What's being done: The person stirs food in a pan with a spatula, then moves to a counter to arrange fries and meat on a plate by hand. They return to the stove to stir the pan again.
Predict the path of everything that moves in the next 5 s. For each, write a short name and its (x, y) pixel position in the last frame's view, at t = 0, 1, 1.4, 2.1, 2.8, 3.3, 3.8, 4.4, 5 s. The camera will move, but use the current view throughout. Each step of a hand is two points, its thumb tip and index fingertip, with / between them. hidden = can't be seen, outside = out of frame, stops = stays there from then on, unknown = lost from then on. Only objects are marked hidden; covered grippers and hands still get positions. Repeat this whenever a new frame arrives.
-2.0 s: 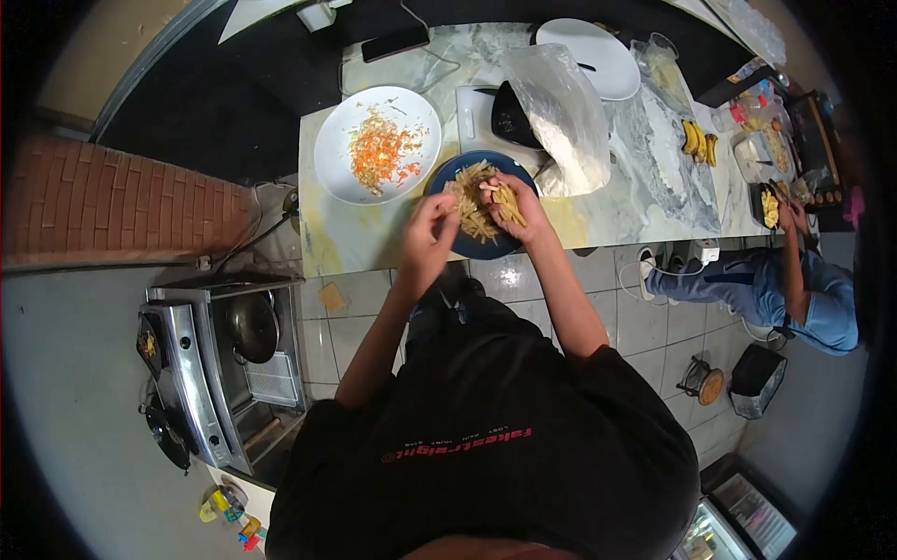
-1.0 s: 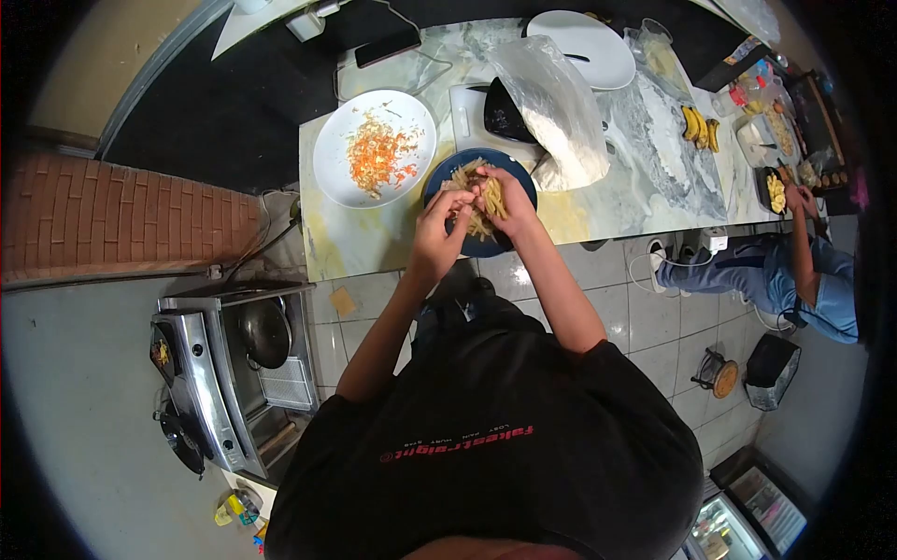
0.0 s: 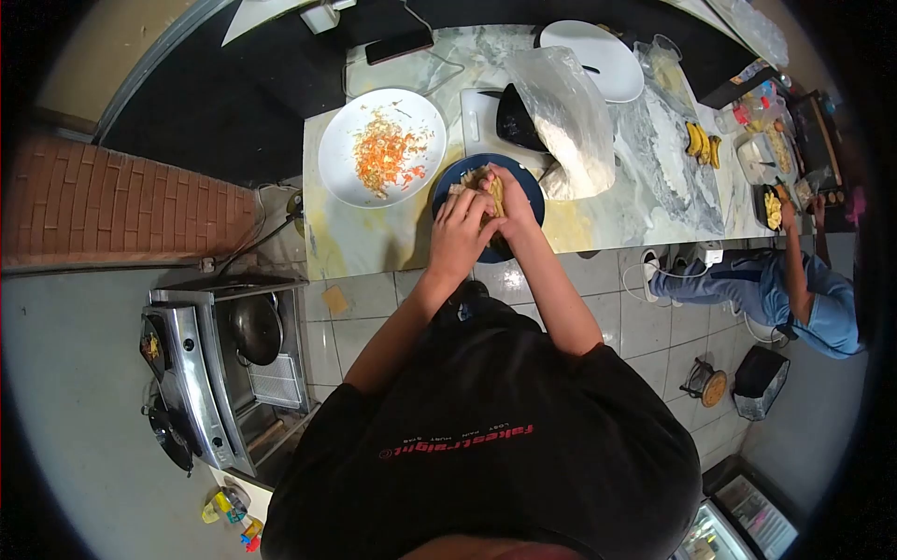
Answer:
left hand: (501, 221)/(491, 205) (403, 249)/(400, 241) (382, 252)/(379, 247) (364, 250)/(363, 247) (364, 256)/(366, 253) (356, 276)/(358, 274) (318, 327)/(321, 327) (314, 357)/(317, 356) (365, 294)/(369, 291)
right hand: (492, 165)/(492, 178) (481, 190)/(493, 191) (471, 198)/(487, 199) (482, 197)/(496, 197) (486, 192)/(497, 197) (484, 183)/(493, 184) (480, 196)/(491, 195) (490, 208)/(499, 205) (500, 198)/(514, 197)

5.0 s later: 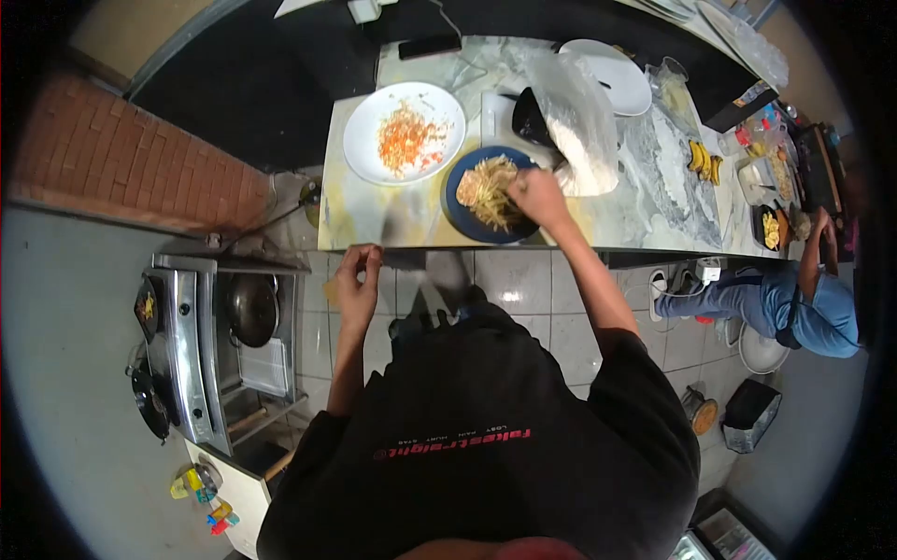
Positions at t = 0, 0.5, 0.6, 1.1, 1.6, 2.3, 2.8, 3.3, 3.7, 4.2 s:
handful of fries: (520, 183) (525, 179) (536, 169) (509, 186) (506, 177) (508, 193) (502, 185) (532, 145) (526, 153) (524, 163)
left hand: (376, 252)/(379, 251) (386, 236)/(390, 237) (386, 233)/(390, 234) (368, 246)/(372, 247) (372, 243)/(374, 239) (368, 236)/(373, 234) (328, 283)/(338, 284) (293, 258)/(307, 245) (321, 236)/(337, 225) (336, 223)/(352, 215)
right hand: (511, 182)/(524, 185) (510, 173)/(514, 177) (514, 162)/(517, 166) (498, 179)/(510, 182) (500, 177)/(511, 178) (500, 191)/(508, 189) (492, 188)/(503, 184) (510, 146)/(518, 148) (507, 150)/(517, 158) (507, 161)/(511, 164)

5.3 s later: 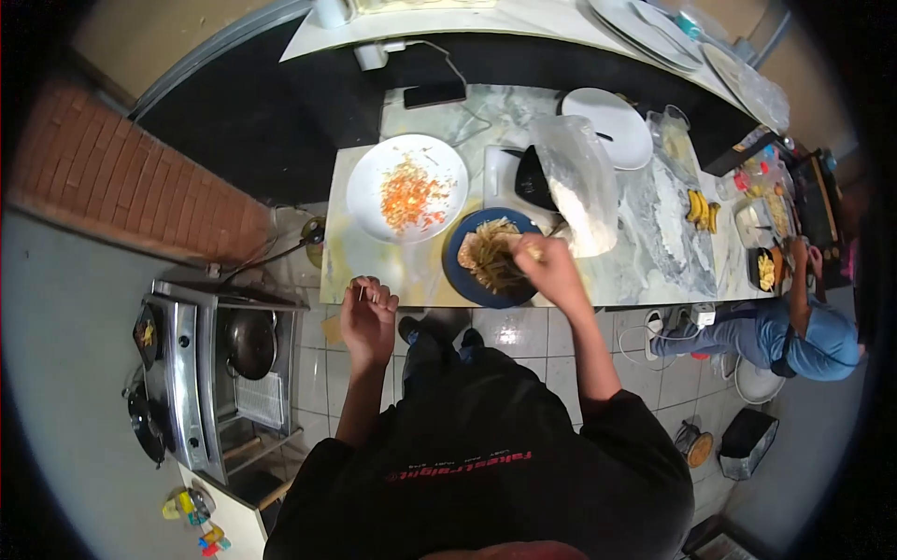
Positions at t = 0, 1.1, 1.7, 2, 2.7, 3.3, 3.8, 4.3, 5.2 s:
handful of fries: (533, 253) (252, 360) (229, 436) (195, 430) (143, 415) (154, 413) (154, 413) (154, 413) hidden
left hand: (349, 290)/(365, 285) (241, 510)/(242, 503) (243, 550)/(242, 545) (205, 532)/(205, 527) (175, 498)/(177, 494) (173, 502)/(176, 500) (157, 489)/(160, 484) (203, 481)/(211, 476) (342, 356)/(348, 343)
right hand: (515, 250)/(515, 248) (236, 370)/(253, 364) (225, 448)/(229, 442) (220, 407)/(223, 401) (143, 425)/(144, 419) (134, 419)/(132, 415) (129, 451)/(127, 444) (326, 470)/(340, 460) (440, 384)/(449, 361)

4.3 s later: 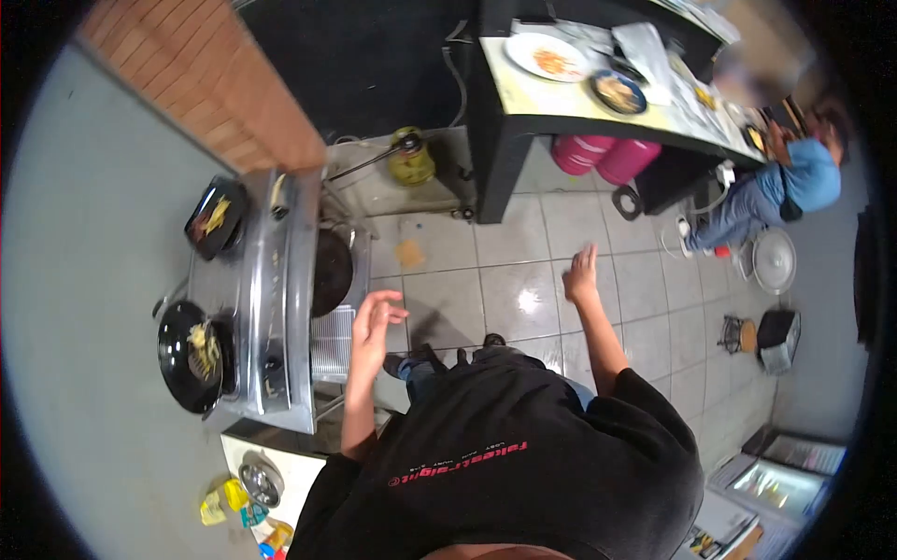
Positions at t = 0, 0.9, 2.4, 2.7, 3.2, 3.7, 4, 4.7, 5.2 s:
breaded meat nugget: hidden (633, 66) (636, 79) (628, 64) hidden hidden hidden hidden (626, 85)
left hand: (384, 305)/(395, 299) (580, 104)/(576, 102) (613, 88)/(612, 78) (613, 77)/(612, 70) (601, 70)/(599, 64) (603, 68)/(600, 63) (603, 69)/(600, 63) (615, 68)/(614, 62) (613, 66)/(612, 61)
right hand: (547, 265)/(552, 258) (640, 124)/(640, 110) (633, 93)/(629, 87) (630, 77)/(624, 69) (622, 89)/(612, 83) (627, 83)/(617, 76) (619, 84)/(610, 77) (636, 91)/(630, 78) (624, 99)/(628, 88)

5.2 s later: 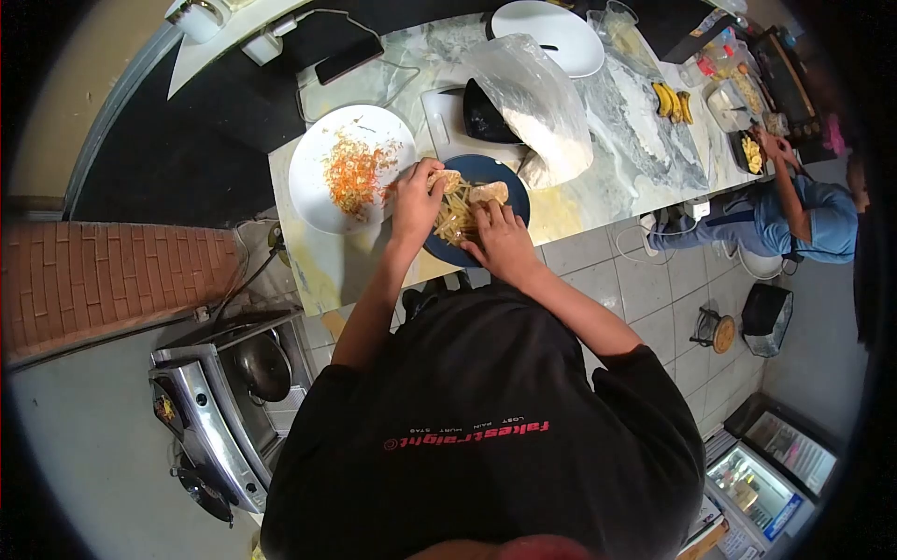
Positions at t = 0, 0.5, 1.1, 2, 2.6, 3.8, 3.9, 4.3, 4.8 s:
left hand: (443, 179)/(439, 168) (436, 183)/(434, 174) (452, 242)/(447, 207) (433, 236)/(422, 205) (421, 236)/(409, 211) (415, 247)/(403, 227) (414, 248)/(402, 228) unknown
right hand: (467, 246)/(481, 208) (448, 235)/(464, 197) (485, 256)/(482, 208) (450, 244)/(465, 205) (478, 246)/(474, 210) (460, 237)/(463, 214) (461, 239)/(462, 215) (494, 231)/(487, 206) (474, 189)/(481, 180)

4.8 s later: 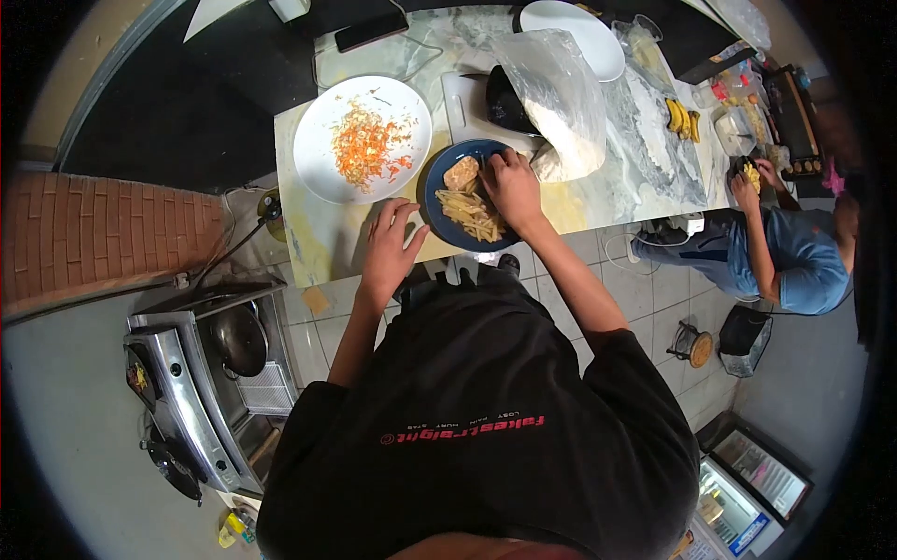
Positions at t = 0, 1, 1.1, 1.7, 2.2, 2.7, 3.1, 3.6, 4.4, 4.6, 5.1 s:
pile of fries: (471, 214) (465, 211) (465, 210) (461, 206) (459, 204) (466, 209) (458, 203) (453, 197) stops
right hand: (488, 174)/(496, 166) (489, 230)/(492, 203) (487, 229)/(493, 199) (472, 232)/(487, 199) (473, 226)/(485, 194) (489, 220)/(498, 193) (460, 229)/(478, 190) (464, 220)/(469, 196) (472, 216)/(467, 192) (468, 214)/(466, 191) (470, 205)/(469, 193)

